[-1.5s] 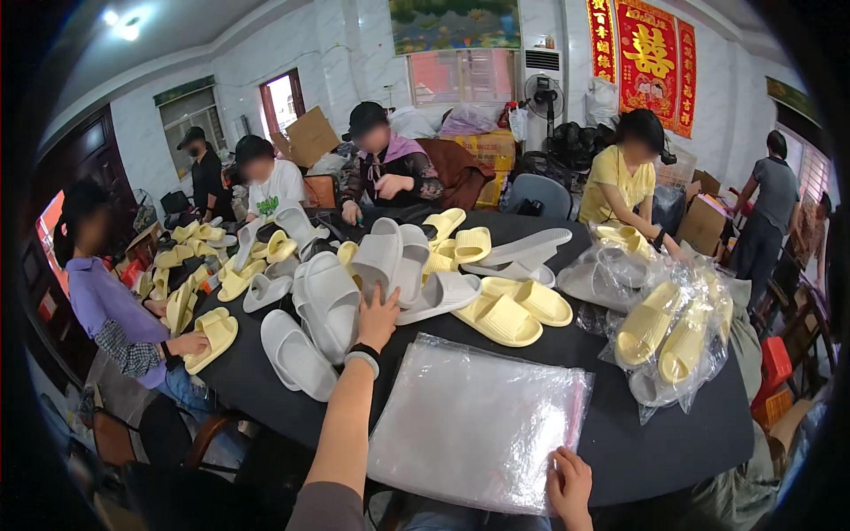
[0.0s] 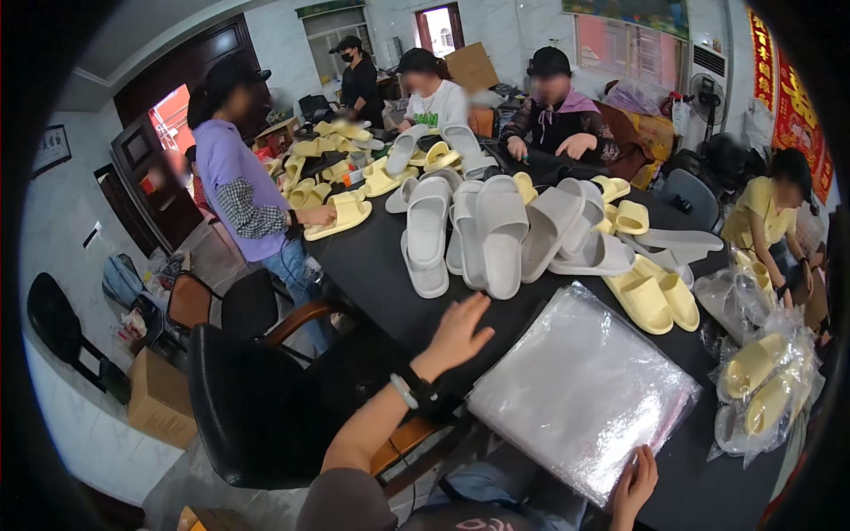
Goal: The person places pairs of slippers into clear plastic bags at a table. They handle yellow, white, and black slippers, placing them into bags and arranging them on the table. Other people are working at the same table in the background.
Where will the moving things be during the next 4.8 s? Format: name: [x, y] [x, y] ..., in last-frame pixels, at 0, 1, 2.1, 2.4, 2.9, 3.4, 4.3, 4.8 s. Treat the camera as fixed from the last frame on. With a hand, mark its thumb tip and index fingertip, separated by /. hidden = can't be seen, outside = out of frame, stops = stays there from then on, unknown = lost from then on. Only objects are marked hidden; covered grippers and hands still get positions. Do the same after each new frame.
pair of yellow slippers: [761, 385] [761, 385] [761, 385] [761, 383] [737, 364] [602, 407] [581, 405] [584, 405]
clear plastic bag: [761, 388] [761, 388] [761, 388] [759, 385] [733, 361] [605, 412] [586, 415] [590, 413]
left hand: [489, 332]/[485, 298] [494, 396]/[487, 352] [555, 445]/[556, 399] [561, 448]/[562, 400] [565, 450]/[567, 399] [555, 453]/[571, 425] [484, 388]/[495, 365] [489, 392]/[499, 373]
right hand: [633, 471]/[640, 452] [628, 470]/[655, 446] [744, 414]/[767, 389] [764, 407]/[781, 391] [775, 380]/[782, 360] [560, 468]/[586, 432] [609, 519]/[616, 504] [630, 449]/[620, 464]

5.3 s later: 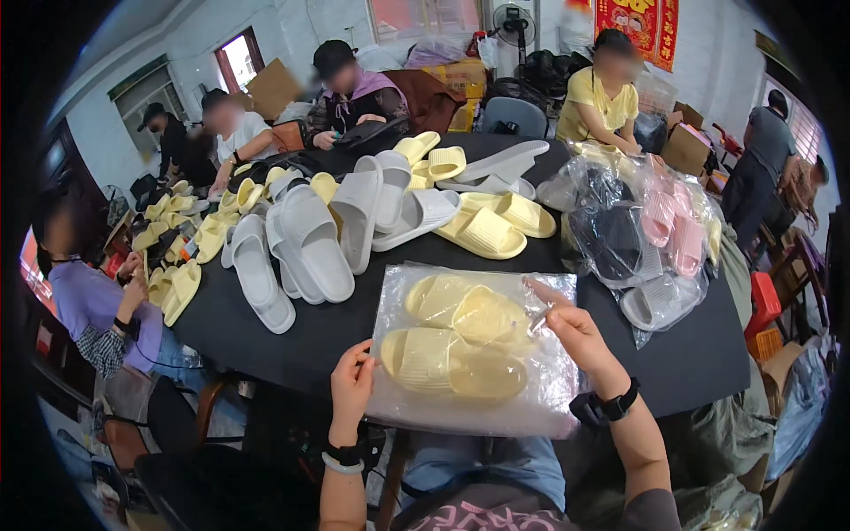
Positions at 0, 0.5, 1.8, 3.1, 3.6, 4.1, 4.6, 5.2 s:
pair of yellow slippers: [461, 337] [457, 341] [460, 342] [459, 339] [549, 349] [556, 369] [488, 353] [512, 350]
clear plastic bag: [470, 341] [479, 346] [483, 348] [477, 352] [475, 351] [495, 345] stops
left hand: [371, 362]/[370, 343] [375, 368]/[372, 347] [401, 364]/[385, 337] [409, 362]/[393, 336] [418, 366]/[406, 338] [425, 374]/[406, 344] [422, 373]/[403, 341] [438, 386]/[428, 351]
right hand: [551, 316]/[528, 322] [550, 427]/[543, 400] [560, 291]/[561, 282] [458, 364]/[441, 351] [561, 368]/[552, 358] [575, 412]/[575, 389] [480, 370]/[479, 348] [563, 384]/[571, 356]

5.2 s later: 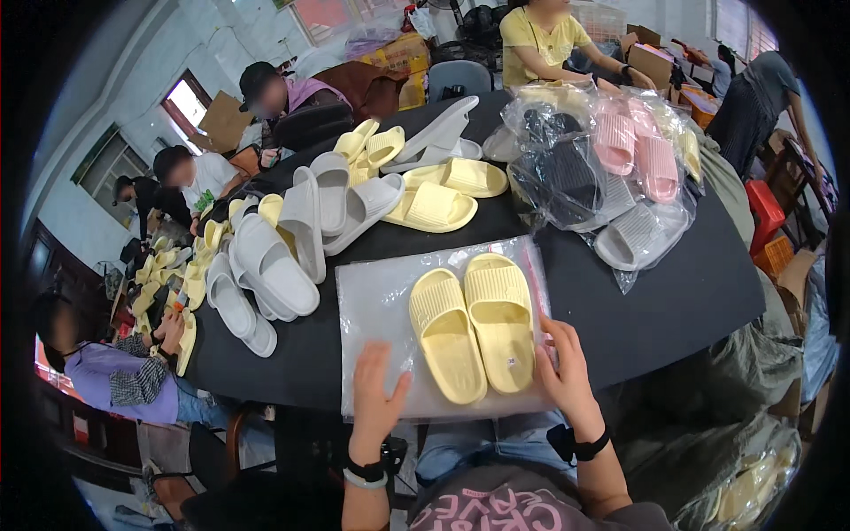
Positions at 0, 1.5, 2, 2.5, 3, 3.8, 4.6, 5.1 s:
pair of yellow slippers: [474, 327] [216, 281] [218, 245] [218, 254] stops
black slippers in a clear bag: [560, 182] [560, 182] [560, 182] [560, 182] [560, 182] [558, 168] [480, 301] [449, 343]
left hand: [409, 376]/[391, 344] [223, 281]/[220, 274] [223, 250]/[213, 239] [345, 351]/[339, 336] [366, 366]/[338, 339] [416, 361]/[400, 333] [411, 363]/[398, 332] [406, 364]/[392, 340]
right hand: [538, 352]/[541, 320] [540, 361]/[546, 330] [540, 359]/[547, 330] [550, 356]/[557, 324] [539, 354]/[554, 313] [578, 177]/[600, 149] [464, 358]/[449, 364] [482, 397]/[471, 353]

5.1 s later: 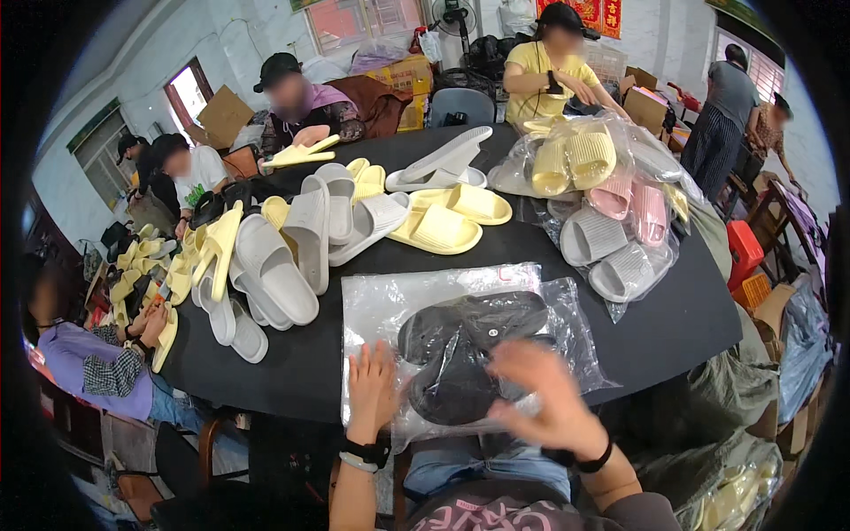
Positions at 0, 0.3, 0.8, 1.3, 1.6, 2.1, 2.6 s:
black slippers in a clear bag: [471, 356] [483, 356] [465, 340] [447, 335] stops
left hand: [403, 379]/[390, 355] [382, 363]/[385, 360] [359, 336]/[365, 337] [346, 373]/[345, 363] [348, 396]/[342, 378] [346, 406]/[337, 383] [385, 378]/[372, 352]
right hand: [498, 409]/[494, 366] [600, 327]/[574, 331] [583, 309]/[549, 306] [538, 391]/[524, 386] [538, 404]/[528, 404] [562, 412]/[543, 406] [487, 367]/[470, 348]

